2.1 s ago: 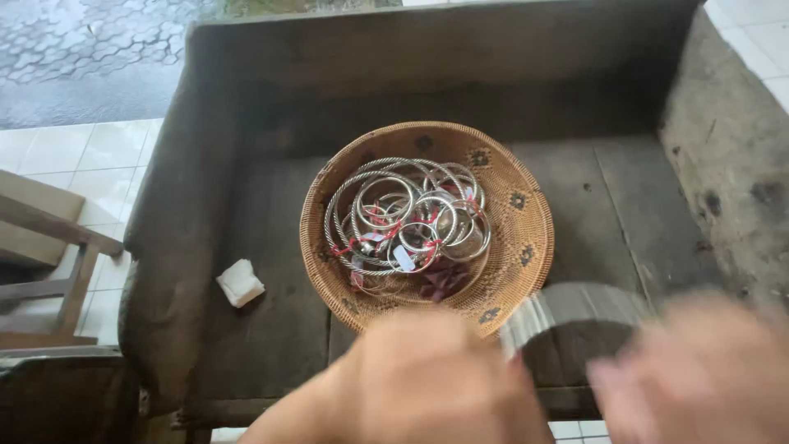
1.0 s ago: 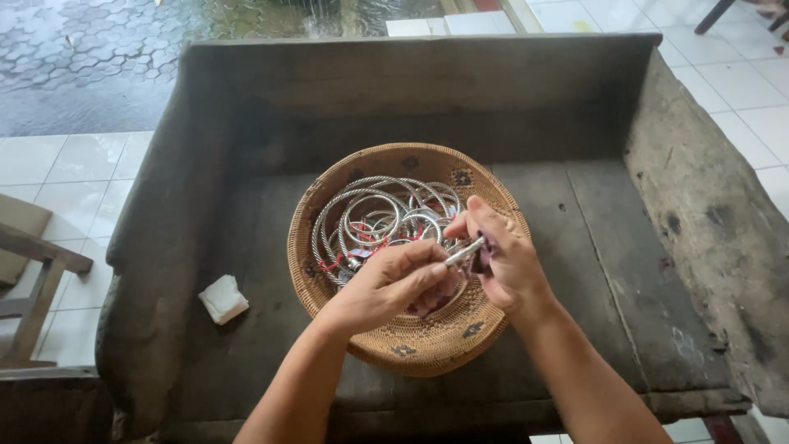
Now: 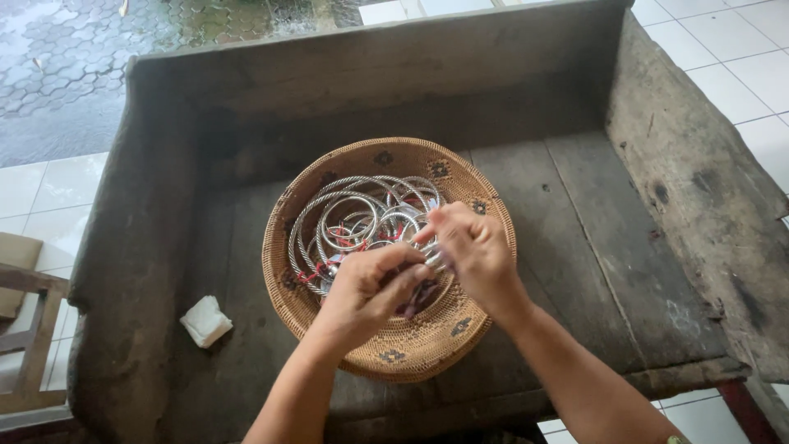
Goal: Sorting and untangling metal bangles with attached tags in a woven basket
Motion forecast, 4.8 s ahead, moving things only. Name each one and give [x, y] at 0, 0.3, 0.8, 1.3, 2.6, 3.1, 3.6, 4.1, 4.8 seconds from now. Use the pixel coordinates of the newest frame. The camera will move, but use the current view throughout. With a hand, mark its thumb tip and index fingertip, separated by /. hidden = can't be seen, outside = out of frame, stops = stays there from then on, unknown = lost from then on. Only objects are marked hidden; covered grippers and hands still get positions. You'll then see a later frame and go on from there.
silver bangle with tag: [432, 257] [432, 259] [427, 253] [424, 255] [555, 400] [526, 396] [502, 309] [420, 261] [434, 262]
maroon polishing cloth: [445, 258] [449, 257] [438, 265] hidden [589, 429] [570, 424] [567, 397] [436, 255] [459, 255]
right hand: [441, 210]/[429, 247] [448, 210]/[446, 265] [425, 220]/[435, 276] [421, 232]/[416, 262] [637, 405]/[617, 409] [542, 414]/[521, 394] [548, 352]/[598, 329] [421, 209]/[421, 256] [448, 196]/[461, 244]

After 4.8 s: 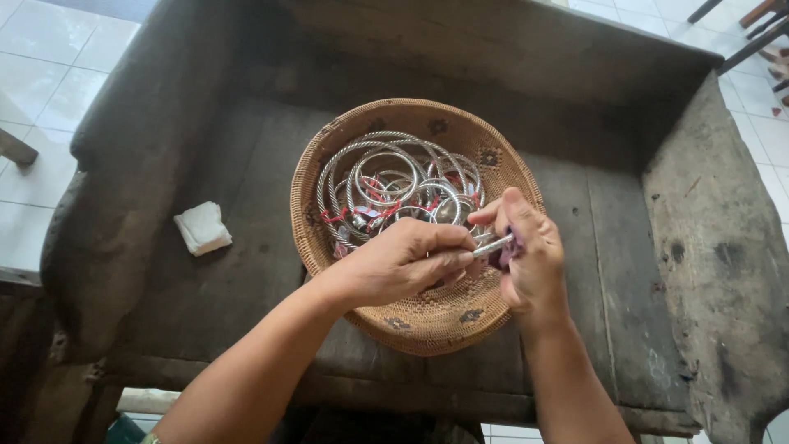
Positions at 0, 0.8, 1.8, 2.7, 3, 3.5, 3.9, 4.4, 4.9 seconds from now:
maroon polishing cloth: [505, 252] hidden [488, 265] [508, 260] [507, 261] [507, 262] [511, 260] [498, 270] [511, 260]
right hand: [517, 190]/[511, 241] [471, 220]/[456, 254] [494, 217]/[462, 241] [525, 200]/[520, 254] [470, 226]/[468, 266] [514, 211]/[501, 265] [518, 202]/[499, 252] [499, 213]/[484, 266] [521, 199]/[514, 254]

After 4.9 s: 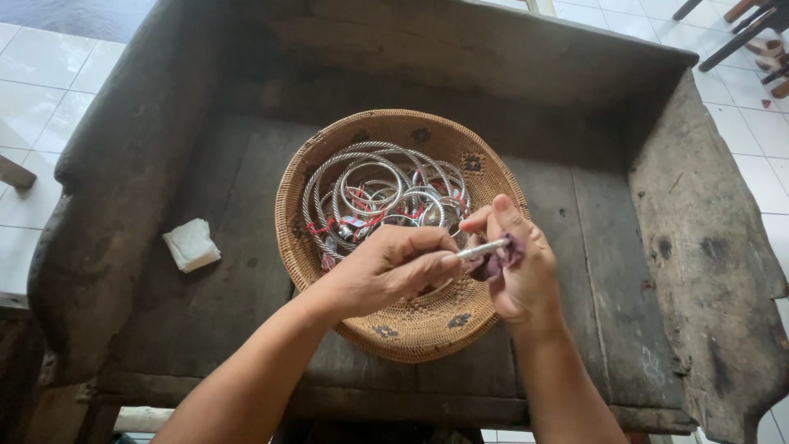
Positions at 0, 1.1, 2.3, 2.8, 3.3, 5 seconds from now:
silver bangle with tag: [477, 250] [443, 221] [476, 240] [489, 246] [468, 237] [517, 433]
maroon polishing cloth: [496, 260] [466, 239] [448, 221] [452, 227] [462, 219] [592, 414]
left hand: [453, 261]/[465, 278] [430, 221]/[439, 234] [459, 273]/[467, 277] [478, 282]/[468, 288] [456, 260]/[458, 254] [453, 273]/[447, 317]
right hand: [502, 199]/[498, 254] [481, 206]/[462, 218] [471, 212]/[463, 200] [470, 215]/[460, 208] [471, 215]/[469, 202] outside/[638, 429]

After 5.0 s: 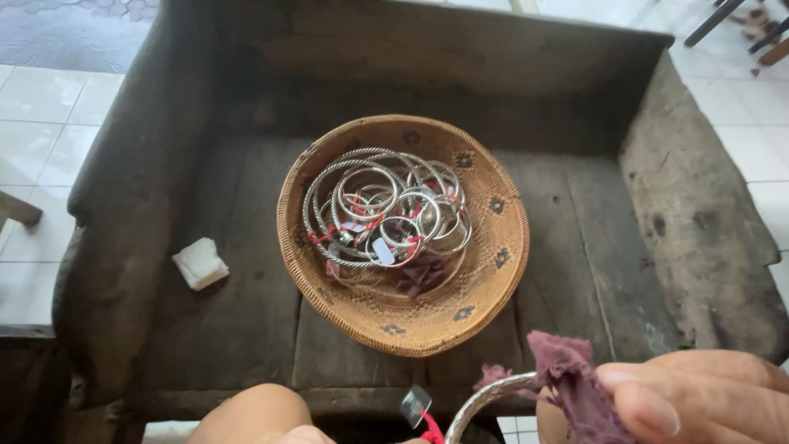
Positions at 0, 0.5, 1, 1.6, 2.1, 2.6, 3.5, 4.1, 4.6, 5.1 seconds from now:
silver bangle with tag: [508, 407] [493, 410] [535, 374] [474, 242] [498, 172] [492, 183] [491, 184] [523, 161] [524, 147] [507, 142]
maroon polishing cloth: [577, 385] [559, 386] [568, 329] [509, 227] [470, 160] hidden hidden [486, 143] [502, 145] [486, 138]
right hand: outside/[618, 394] outside/[608, 405] [559, 347]/[569, 303] [485, 198]/[473, 175] [500, 136]/[478, 128] [500, 170]/[487, 135] [496, 171]/[490, 136] [508, 129]/[489, 114] [532, 125]/[512, 108] [509, 163]/[489, 119]

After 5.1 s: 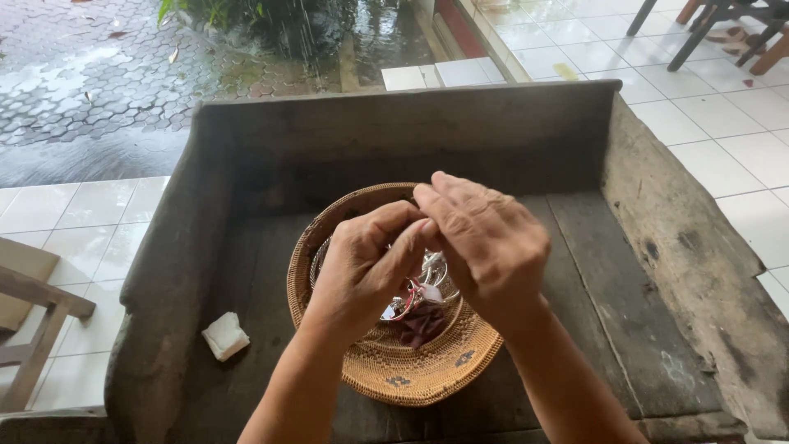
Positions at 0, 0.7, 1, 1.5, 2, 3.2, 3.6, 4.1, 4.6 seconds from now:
silver bangle with tag: [446, 202] [437, 198] [421, 227] [427, 263] [431, 269] [414, 261] [424, 273] [426, 274] [439, 279]
maroon polishing cloth: [436, 200] [424, 194] [419, 214] [438, 268] hidden [444, 296] [445, 298] [437, 300] [470, 294]
left hand: [432, 223]/[434, 251] [428, 221]/[420, 241] [421, 235]/[426, 252] [421, 276]/[431, 287] [432, 287]/[435, 294] [395, 250]/[414, 248] [403, 263]/[412, 262] [435, 284]/[432, 275] [418, 279]/[423, 287]
right hand: [437, 221]/[423, 189] [431, 185]/[420, 178] [423, 216]/[415, 200] [440, 255]/[432, 251] [441, 268]/[425, 248] [443, 279]/[435, 277] [449, 293]/[442, 292] [440, 295]/[431, 288] [468, 283]/[455, 271]

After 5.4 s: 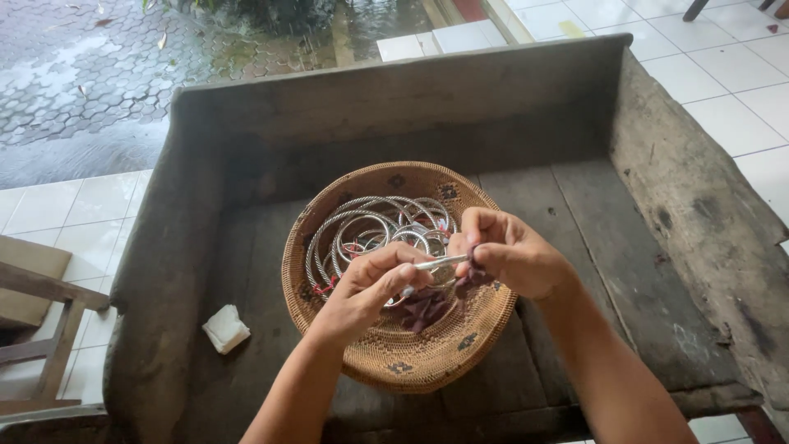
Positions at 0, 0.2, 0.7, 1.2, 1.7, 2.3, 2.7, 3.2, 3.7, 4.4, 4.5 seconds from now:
silver bangle with tag: [439, 263] [444, 267] [436, 271] [443, 270] [418, 245] [421, 253] [423, 256] [429, 249] [415, 237] [422, 252] [428, 246]
maroon polishing cloth: [471, 275] [471, 273] [440, 284] [462, 278] [440, 241] [431, 234] [425, 235] [438, 232] [439, 250] [446, 249] [445, 233]
left hand: [416, 268]/[432, 283] [420, 275]/[428, 288] [433, 281]/[435, 284] [419, 283]/[429, 298] [410, 251]/[429, 271] [415, 260]/[426, 286] [421, 265]/[422, 292] [426, 274]/[428, 293] [397, 249]/[412, 257] [416, 265]/[423, 286] [417, 265]/[429, 281]
right hand: [468, 259]/[470, 247] [471, 262]/[476, 250] [439, 286]/[444, 274] [472, 267]/[479, 253] [438, 240]/[437, 230] [431, 240]/[427, 235] [429, 243]/[423, 235] [430, 237]/[433, 232] [442, 227]/[442, 230] [431, 239]/[429, 237] [441, 232]/[439, 227]

